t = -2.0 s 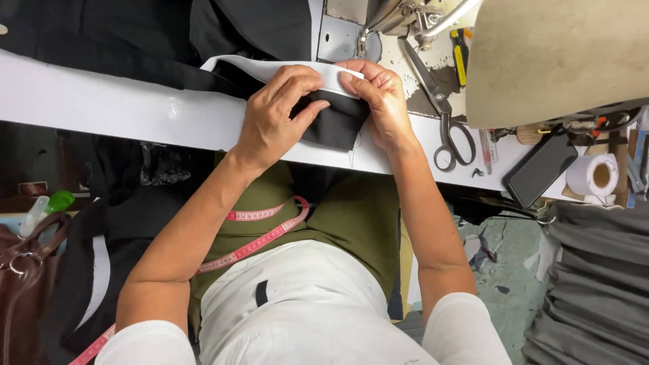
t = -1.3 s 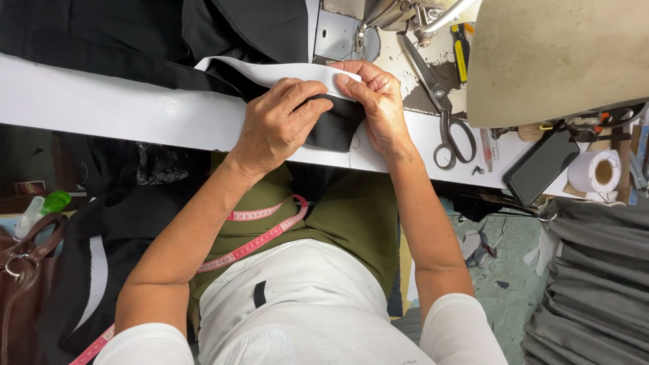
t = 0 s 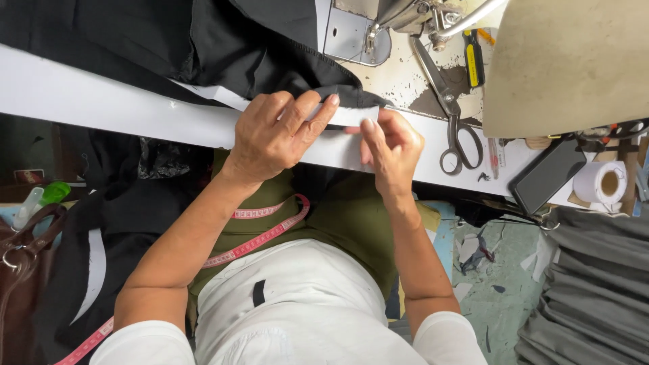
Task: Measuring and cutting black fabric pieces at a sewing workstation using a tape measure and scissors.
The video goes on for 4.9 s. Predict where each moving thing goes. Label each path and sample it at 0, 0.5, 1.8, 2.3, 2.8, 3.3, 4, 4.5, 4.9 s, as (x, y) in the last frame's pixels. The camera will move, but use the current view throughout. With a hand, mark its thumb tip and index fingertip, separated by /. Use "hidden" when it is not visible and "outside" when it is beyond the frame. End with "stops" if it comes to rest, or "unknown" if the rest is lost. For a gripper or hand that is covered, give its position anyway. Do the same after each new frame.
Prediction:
black garment with white-lined waistband: (231, 59) (234, 63) (236, 54) (230, 39) (230, 39) (228, 47) (226, 48) (240, 58) (235, 49)
left hand: (311, 103)/(331, 99) (337, 102)/(344, 107) (347, 113)/(349, 103) (339, 103)/(335, 112) (346, 109)/(343, 122) (343, 135)/(344, 104) (311, 118)/(307, 96) (134, 75)/(138, 72) (71, 30)/(81, 13)
right hand: (367, 120)/(361, 131) (359, 112)/(354, 106) (356, 116)/(352, 122) (356, 114)/(351, 118) (354, 118)/(351, 117) (357, 118)/(352, 121) (343, 116)/(348, 114) (380, 90)/(377, 90) (370, 100)/(372, 101)

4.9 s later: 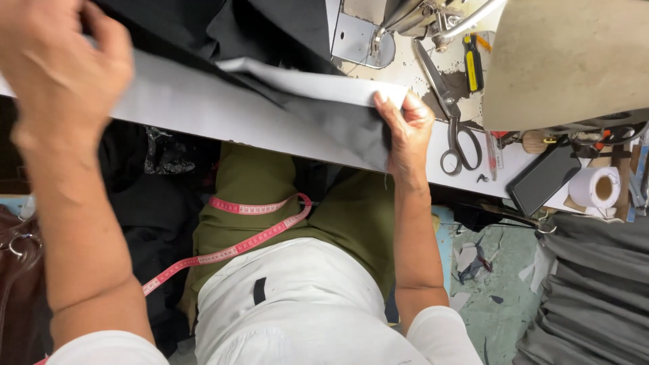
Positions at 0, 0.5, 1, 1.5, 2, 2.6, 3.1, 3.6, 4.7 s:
black garment with white-lined waistband: (253, 46) (248, 63) (254, 65) (244, 67) (241, 70) (238, 71) (245, 68) (245, 67) (263, 62)
left hand: (105, 22)/(115, 8) (338, 114)/(341, 110) (347, 110)/(349, 103) (342, 137)/(321, 117) (303, 123)/(300, 126) (325, 123)/(339, 113) (333, 109)/(336, 110) (330, 106)/(331, 112) (274, 116)/(283, 122)
right hand: (377, 99)/(378, 100) (369, 98)/(368, 106) (363, 111)/(361, 109) (333, 135)/(330, 120) (338, 115)/(340, 113) (353, 116)/(348, 121) (369, 107)/(360, 122) (361, 112)/(355, 126) (367, 111)/(373, 130)

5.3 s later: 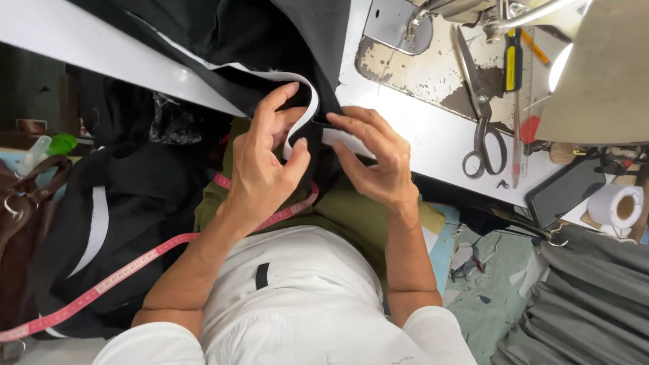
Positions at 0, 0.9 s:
black garment with white-lined waistband: (253, 46) (260, 68)
left hand: (306, 142)/(295, 88) (306, 157)/(271, 101)
right hand: (337, 139)/(333, 117) (335, 161)/(335, 160)

